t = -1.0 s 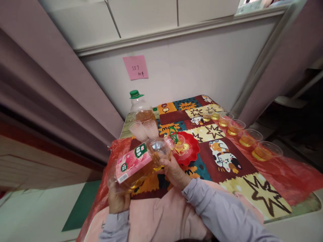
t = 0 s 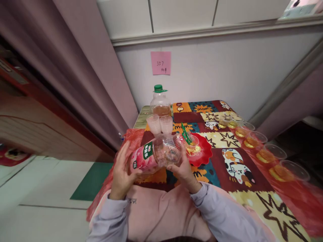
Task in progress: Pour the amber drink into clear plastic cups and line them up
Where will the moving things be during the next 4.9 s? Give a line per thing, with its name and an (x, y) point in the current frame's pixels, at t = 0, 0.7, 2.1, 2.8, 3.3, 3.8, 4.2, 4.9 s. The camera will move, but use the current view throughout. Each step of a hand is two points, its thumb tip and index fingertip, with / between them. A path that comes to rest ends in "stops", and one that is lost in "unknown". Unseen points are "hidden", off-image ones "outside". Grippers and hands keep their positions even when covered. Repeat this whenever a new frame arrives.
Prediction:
large plastic bottle with pink label: (155, 155) (150, 152) (149, 154) (150, 152) (149, 153) (151, 154) (151, 155) (149, 158)
clear plastic cup: (192, 144) (192, 144) (191, 141) (234, 124) (232, 124) (232, 126) (232, 128) (233, 129)
right hand: (166, 167)/(177, 139) (172, 153)/(175, 144) (189, 139)/(192, 127) (230, 127)/(238, 116) (228, 127)/(235, 119) (228, 125)/(238, 120) (205, 118)/(205, 117) (154, 123)/(155, 125)

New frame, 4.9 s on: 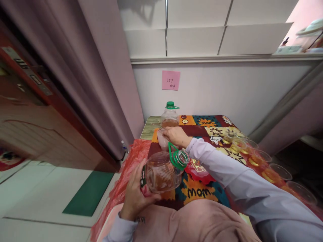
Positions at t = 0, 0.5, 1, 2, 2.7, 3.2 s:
large plastic bottle with pink label: (161, 172) (163, 173) (164, 173) (165, 169) (172, 175) (174, 171)
clear plastic cup: (164, 136) (163, 136) (166, 125) (200, 164) (206, 166) (206, 166)
left hand: (161, 194)/(144, 162) (161, 194)/(146, 162) (162, 194)/(147, 163) (164, 190)/(150, 158) (159, 197)/(145, 170) (141, 204)/(133, 191)
right hand: (164, 136)/(164, 137) (164, 137)/(165, 138) (169, 128)/(169, 129) (201, 167)/(201, 156) (185, 186)/(191, 157) (191, 175)/(193, 158)

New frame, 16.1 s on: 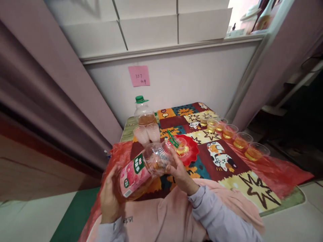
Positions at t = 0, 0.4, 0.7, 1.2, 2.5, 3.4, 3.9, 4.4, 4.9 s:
clear plastic cup: (181, 146) (181, 146) (178, 147) (179, 147) (218, 130) stops
clear plastic cup: hidden hidden hidden hidden hidden hidden (151, 131) (152, 131) (153, 123)
left hand: (111, 175)/(116, 167) (148, 188)/(133, 156) (145, 186)/(128, 156) (141, 183)/(123, 158) (141, 182)/(123, 157) (141, 182)/(122, 157) (146, 189)/(124, 162) (146, 194)/(122, 165) (147, 194)/(124, 164)
right hand: (165, 165)/(166, 146) (155, 177)/(157, 151) (175, 147)/(176, 138) (176, 147)/(179, 138) (216, 133)/(218, 121) (215, 130)/(218, 123) (168, 133)/(166, 134) (156, 133)/(156, 135) (157, 126)/(158, 127)

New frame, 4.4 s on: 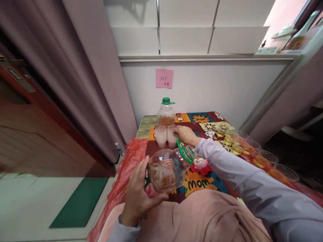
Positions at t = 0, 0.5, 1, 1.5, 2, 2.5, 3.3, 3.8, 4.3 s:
large plastic bottle with pink label: (167, 169) (168, 170) (167, 165) (170, 165) (168, 164) (170, 164) (172, 162) (165, 166) (166, 166)
clear plastic cup: (172, 132) (177, 124) (201, 154) (200, 154) (199, 153) (200, 153) stops
left hand: (166, 192)/(148, 159) (168, 193)/(150, 159) (166, 186)/(151, 154) (170, 184)/(155, 153) (168, 182)/(153, 152) (170, 182)/(155, 151) (170, 181)/(154, 151) (130, 169)/(134, 162) (141, 169)/(140, 159)
right hand: (175, 134)/(174, 136) (179, 127)/(180, 129) (202, 156)/(202, 158) (202, 157)/(199, 147) (197, 155)/(202, 142) (198, 158)/(204, 143) (182, 181)/(178, 149) (183, 174)/(180, 146) (185, 171)/(182, 146)

